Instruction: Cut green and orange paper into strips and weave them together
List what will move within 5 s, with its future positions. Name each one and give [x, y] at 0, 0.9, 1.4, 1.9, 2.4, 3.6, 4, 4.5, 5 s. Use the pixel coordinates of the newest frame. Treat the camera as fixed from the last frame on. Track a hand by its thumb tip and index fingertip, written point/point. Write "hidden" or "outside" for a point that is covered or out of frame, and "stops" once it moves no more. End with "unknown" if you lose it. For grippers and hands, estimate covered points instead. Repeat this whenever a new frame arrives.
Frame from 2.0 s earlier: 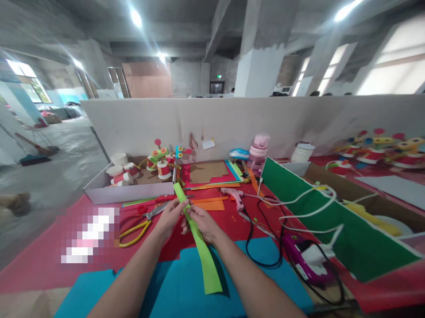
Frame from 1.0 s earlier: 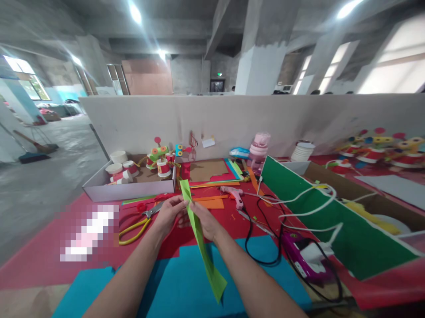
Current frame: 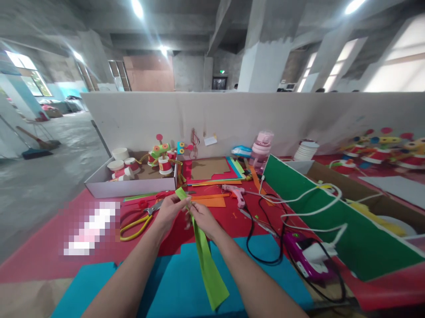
left hand: [191, 199]/[190, 201] [185, 198]/[184, 190] [180, 202]/[181, 205] [174, 193]/[177, 192] [182, 194]/[182, 194] [183, 196]/[186, 194] [180, 195]/[183, 196] [186, 197]/[186, 202] [188, 198]/[186, 204]
right hand: [186, 203]/[183, 209] [186, 204]/[183, 213] [185, 209]/[185, 221] [186, 207]/[185, 219] [188, 202]/[185, 213] [186, 205]/[185, 208] [186, 204]/[185, 209] [185, 206]/[181, 207] [186, 204]/[182, 205]

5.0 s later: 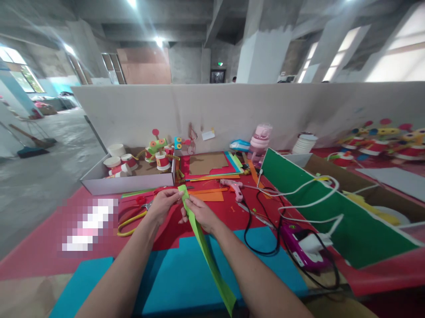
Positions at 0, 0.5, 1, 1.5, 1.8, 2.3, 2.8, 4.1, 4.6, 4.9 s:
light green paper strip: [201, 239] [201, 239] [200, 241] [191, 193] [206, 174] [224, 191] [228, 194] [223, 190] stops
left hand: [185, 193]/[183, 199] [186, 194]/[184, 201] [187, 195]/[183, 202] [154, 177]/[150, 182] [178, 187]/[173, 188] [187, 193]/[183, 192] [185, 192]/[182, 195] stops
right hand: [183, 199]/[180, 200] [184, 197]/[182, 201] [184, 198]/[181, 202] [201, 186]/[196, 189] [190, 193]/[190, 188] [193, 191]/[192, 192] [195, 189]/[195, 192] [192, 191]/[193, 194] stops

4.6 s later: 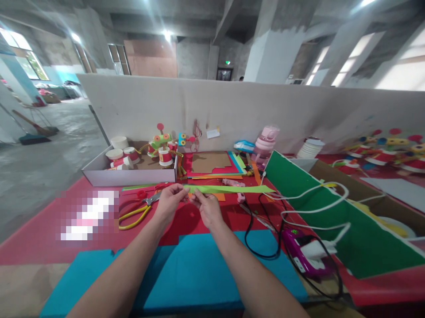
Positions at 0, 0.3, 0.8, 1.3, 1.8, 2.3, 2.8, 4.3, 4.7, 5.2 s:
light green paper strip: [227, 189] [226, 189] [223, 187] [224, 184] [223, 182] [219, 182] [219, 181] [196, 189] [192, 188] [189, 186]
left hand: [191, 189]/[188, 193] [190, 189]/[187, 193] [187, 188]/[183, 190] [184, 186]/[180, 189] [181, 185]/[178, 188] [180, 185]/[176, 187] [178, 184]/[173, 187] [192, 191]/[191, 194] [189, 189]/[185, 195] [187, 188]/[183, 195]
right hand: [195, 189]/[195, 193] [196, 189]/[195, 193] [199, 187]/[199, 192] [204, 185]/[203, 190] [206, 184]/[206, 189] [213, 182]/[211, 187] [214, 181]/[213, 186] [196, 189]/[196, 193] [197, 189]/[199, 192] [200, 189]/[201, 192]

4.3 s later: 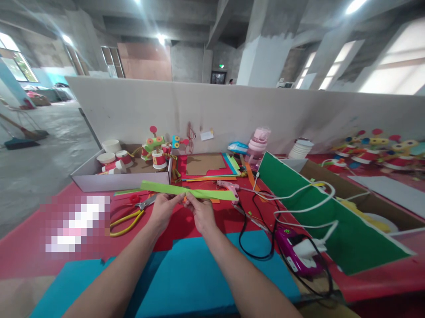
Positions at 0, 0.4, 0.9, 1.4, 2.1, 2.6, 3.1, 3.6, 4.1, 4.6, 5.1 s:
light green paper strip: [189, 192] [186, 191] [182, 189] [179, 189] [171, 189] [158, 183] [156, 184] [158, 186] [158, 185] [158, 185] [155, 183]
left hand: [186, 194]/[184, 197] [183, 192]/[179, 199] [180, 191]/[176, 198] [181, 191]/[180, 196] [179, 190]/[176, 196] [165, 184]/[162, 190] [165, 184]/[162, 190] [167, 185]/[163, 192] [166, 185]/[163, 189] [167, 186]/[163, 188] [162, 183]/[160, 183]
right hand: [189, 192]/[189, 196] [190, 192]/[192, 195] [193, 192]/[194, 194] [192, 192]/[193, 192] [193, 191]/[194, 193] [200, 194]/[202, 185] [198, 192]/[199, 189] [201, 187]/[209, 196] [203, 187]/[211, 193] [203, 187]/[212, 191] [196, 195]/[200, 194]

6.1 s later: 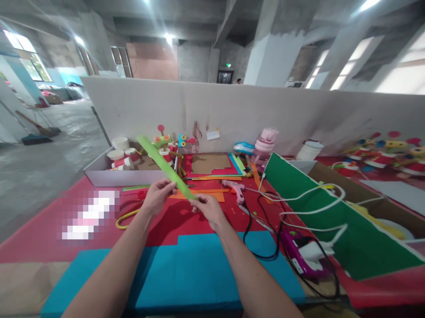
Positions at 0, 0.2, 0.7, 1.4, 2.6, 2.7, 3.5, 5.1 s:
light green paper strip: [168, 170] [166, 170] [162, 174] [162, 175] [166, 178] [176, 181] [184, 191] [171, 187]
left hand: [176, 183]/[176, 186] [187, 195]/[187, 195] [189, 194]/[186, 201] [189, 194]/[185, 200] [173, 180]/[170, 182] [180, 183]/[177, 184] [190, 194]/[189, 195] [182, 186]/[179, 191]
right hand: [190, 200]/[190, 202] [190, 199]/[189, 201] [191, 200]/[190, 202] [191, 198]/[191, 200] [210, 185]/[209, 186] [200, 189]/[199, 187] [196, 191]/[197, 202] [228, 182]/[221, 187]

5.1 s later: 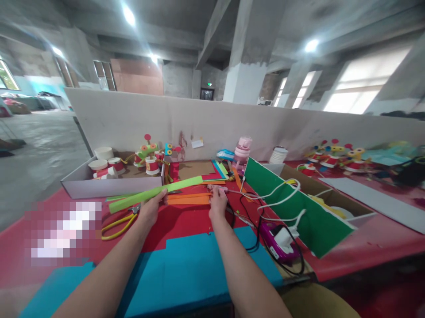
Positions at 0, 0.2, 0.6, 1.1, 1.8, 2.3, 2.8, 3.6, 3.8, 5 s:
light green paper strip: [159, 192] [164, 192] [168, 194] [173, 194] [181, 194] [186, 193] [202, 191] [215, 190] [212, 191] [204, 184]
left hand: [169, 190]/[167, 195] [171, 190]/[169, 198] [176, 194]/[173, 201] [175, 194]/[173, 200] [178, 194]/[175, 201] [173, 192]/[169, 198] [171, 191]/[169, 197] [180, 200]/[177, 205] [180, 198]/[176, 205] [174, 197]/[169, 204]
right hand: [212, 184]/[207, 190] [189, 192]/[187, 193] [192, 188]/[189, 198] [182, 195]/[183, 199] [185, 192]/[186, 200] [190, 192]/[191, 197] [189, 191]/[186, 198] [190, 192]/[190, 200] [190, 192]/[189, 201] [210, 181]/[207, 190]

